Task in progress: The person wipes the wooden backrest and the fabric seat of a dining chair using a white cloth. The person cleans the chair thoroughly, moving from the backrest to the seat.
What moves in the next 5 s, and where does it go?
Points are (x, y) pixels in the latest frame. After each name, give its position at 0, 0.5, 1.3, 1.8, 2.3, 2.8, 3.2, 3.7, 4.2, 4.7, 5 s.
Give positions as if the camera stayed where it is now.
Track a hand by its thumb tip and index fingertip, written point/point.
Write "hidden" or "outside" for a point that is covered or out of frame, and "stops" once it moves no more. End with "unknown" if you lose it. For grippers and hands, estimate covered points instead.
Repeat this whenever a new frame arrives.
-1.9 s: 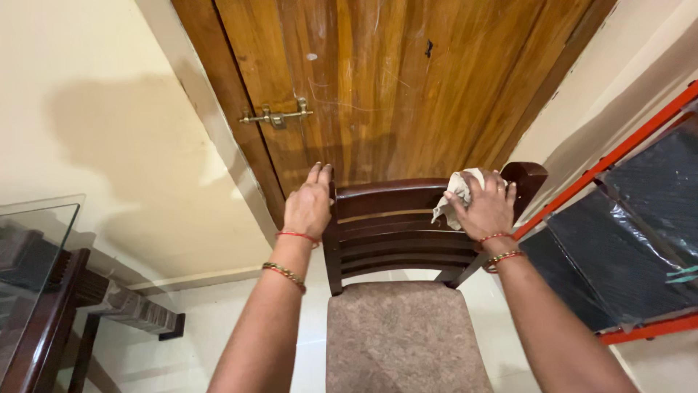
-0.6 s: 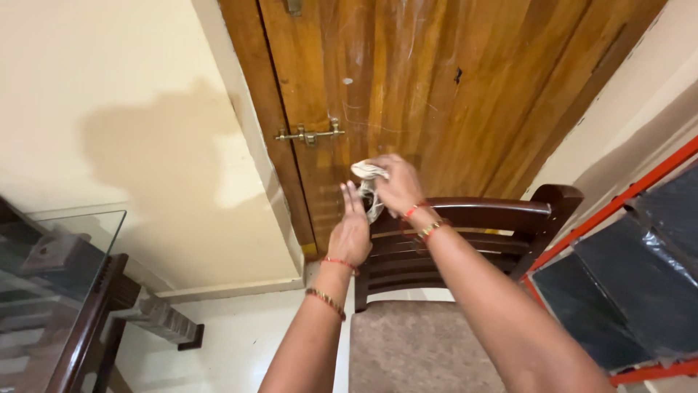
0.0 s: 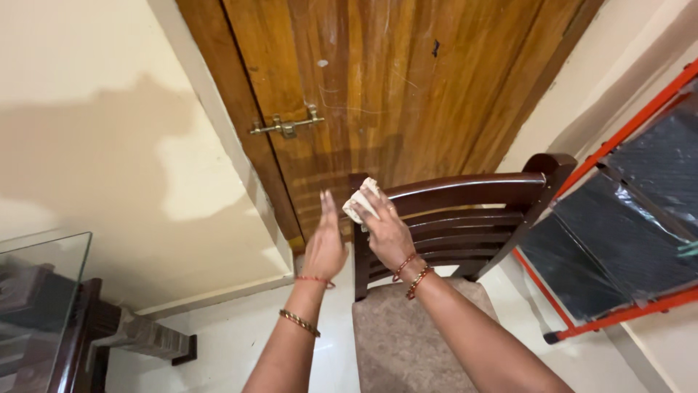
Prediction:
white cloth: (362, 201) (399, 229) (496, 181) (450, 180) (507, 188) (539, 169) (554, 160) (501, 190) (446, 176) (503, 166) (458, 172)
left hand: (334, 241)/(325, 196) (349, 218)/(359, 170) (367, 208)/(358, 172) (405, 217)/(412, 181) (406, 215)/(415, 176) (406, 219)/(414, 179) (404, 219)/(413, 178) (405, 220)/(412, 178) (407, 218)/(415, 178) (406, 218)/(415, 177) (408, 215)/(408, 178)
right hand: (378, 229)/(354, 205) (410, 231)/(399, 222) (493, 177)/(489, 160) (454, 194)/(441, 169) (511, 194)/(508, 174) (550, 153)/(543, 145) (542, 180)/(532, 160) (507, 184)/(501, 168) (427, 194)/(430, 169) (507, 173)/(495, 149) (443, 185)/(449, 168)

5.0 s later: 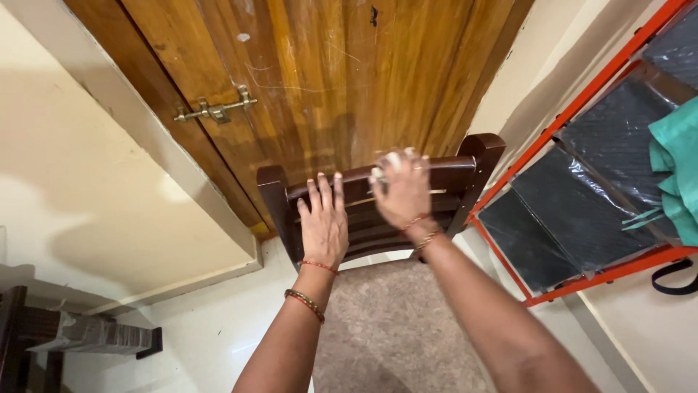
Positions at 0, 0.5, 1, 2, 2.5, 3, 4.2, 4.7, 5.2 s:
white cloth: (390, 165) (404, 164) (357, 173) (308, 175) (399, 168) (304, 187) (321, 179) (388, 167) (428, 158)
left hand: (337, 212)/(334, 172) (334, 213)/(331, 173) (331, 220)/(331, 183) (273, 208)/(266, 164) (270, 215)/(265, 167) (312, 231)/(267, 165) (290, 232)/(269, 165) (297, 224)/(262, 166) (346, 232)/(328, 176)
right hand: (373, 179)/(382, 160) (418, 173)/(399, 155) (342, 186)/(343, 169) (299, 191)/(298, 174) (394, 170)/(398, 153) (305, 198)/(297, 178) (322, 193)/(311, 176) (374, 183)/(378, 160) (408, 173)/(412, 153)

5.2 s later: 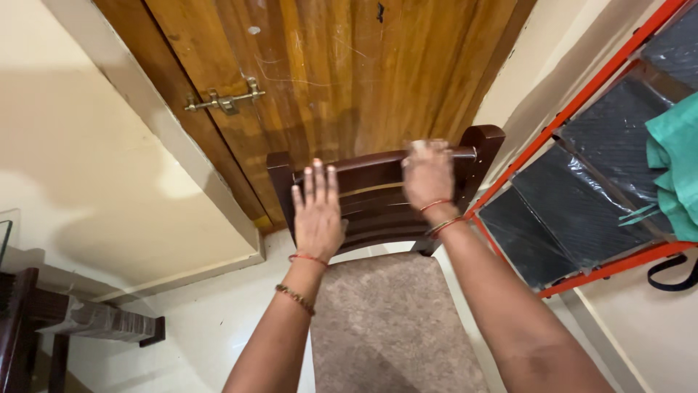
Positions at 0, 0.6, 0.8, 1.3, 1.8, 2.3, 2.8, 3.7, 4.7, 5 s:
white cloth: (425, 150) (483, 142) (469, 183) (437, 198) (368, 202) (426, 195) (331, 207) (328, 249) (388, 165) (434, 152)
left hand: (345, 220)/(327, 165) (357, 226)/(345, 165) (355, 228)/(345, 170) (342, 218)/(348, 169) (340, 217)/(347, 171) (273, 209)/(282, 163) (277, 216)/(284, 164) (272, 213)/(286, 164) (317, 234)/(282, 168) (317, 233)/(279, 168)
right hand: (406, 164)/(410, 145) (484, 171)/(467, 145) (473, 212)/(451, 188) (443, 205)/(433, 191) (345, 233)/(349, 200) (403, 205)/(417, 182) (310, 225)/(311, 205) (329, 261)/(317, 249) (379, 171)/(381, 149) (441, 145)/(430, 132)

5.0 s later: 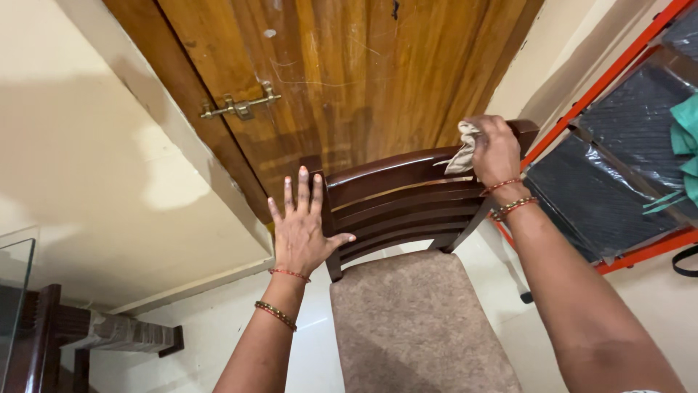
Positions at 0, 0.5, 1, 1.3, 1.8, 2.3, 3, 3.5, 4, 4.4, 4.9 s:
white cloth: (466, 148) (366, 165) (440, 129) (399, 155) (394, 166) (366, 169) (472, 149) (418, 192) (377, 204) (463, 184) (347, 207)
left hand: (356, 238)/(314, 174) (353, 240)/(314, 173) (349, 241)/(311, 175) (351, 240)/(310, 174) (349, 241)/(310, 175) (351, 241)/(311, 174) (352, 241)/(313, 172) (349, 242)/(313, 172) (313, 225)/(315, 171) (329, 234)/(307, 171) (331, 260)/(325, 221)
right hand: (473, 141)/(461, 129) (348, 192)/(351, 157) (457, 133)/(443, 118) (381, 172)/(385, 160) (418, 169)/(395, 163) (356, 189)/(361, 161) (473, 164)/(461, 143) (415, 194)/(411, 185) (368, 225)/(368, 201) (447, 205)/(457, 176) (346, 231)/(338, 204)

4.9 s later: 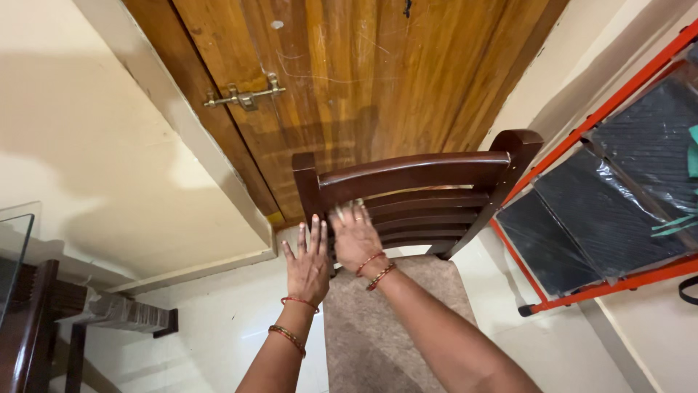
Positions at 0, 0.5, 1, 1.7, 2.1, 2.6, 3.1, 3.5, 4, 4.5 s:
white cloth: (346, 212) (446, 197) (342, 202) (363, 234) (410, 224) (416, 222) (468, 222) (535, 155) (502, 206) (521, 150)
left hand: (325, 264)/(322, 224) (309, 287)/(313, 243) (307, 309)/(299, 257) (313, 307)/(313, 262) (328, 304)/(336, 261) (351, 299)/(356, 257) (373, 297)/(380, 254) (396, 260)/(411, 219) (394, 231)/(412, 193) (388, 214)/(397, 172)
right hand: (342, 235)/(337, 208) (435, 214)/(439, 190) (351, 225)/(331, 213) (364, 252)/(350, 237) (398, 238)/(396, 221) (409, 229)/(408, 229) (474, 238)/(459, 218) (529, 174)/(526, 152) (504, 219)/(503, 205) (519, 158)/(508, 145)

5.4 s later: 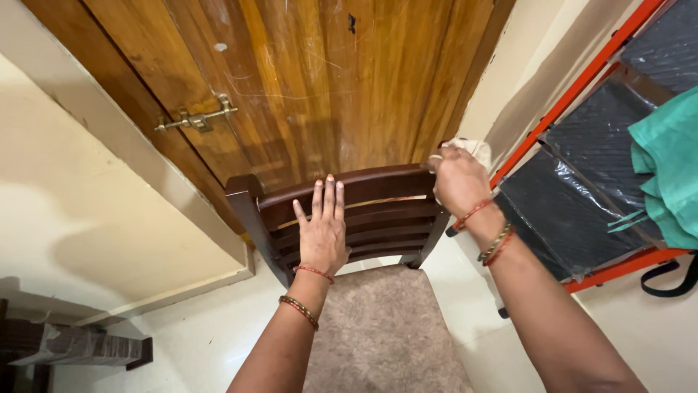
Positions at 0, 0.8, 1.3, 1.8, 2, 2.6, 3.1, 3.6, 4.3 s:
white cloth: (470, 152) (380, 182) (360, 173) (416, 170) (387, 175) (278, 213) (226, 203) (289, 249) (386, 171)
left hand: (337, 240)/(337, 183) (338, 243)/(336, 183) (332, 231)/(337, 184) (303, 228)/(278, 166) (264, 223)/(238, 170) (254, 243)/(241, 176) (266, 283)/(235, 222) (264, 276)/(235, 219) (260, 235)/(265, 195)
right hand: (446, 176)/(430, 164) (395, 178)/(373, 163) (343, 195)/(339, 172) (396, 174)/(407, 165) (368, 182)/(375, 169) (282, 232)/(265, 201) (234, 200)/(221, 182) (299, 237)/(277, 229) (384, 193)/(380, 162)

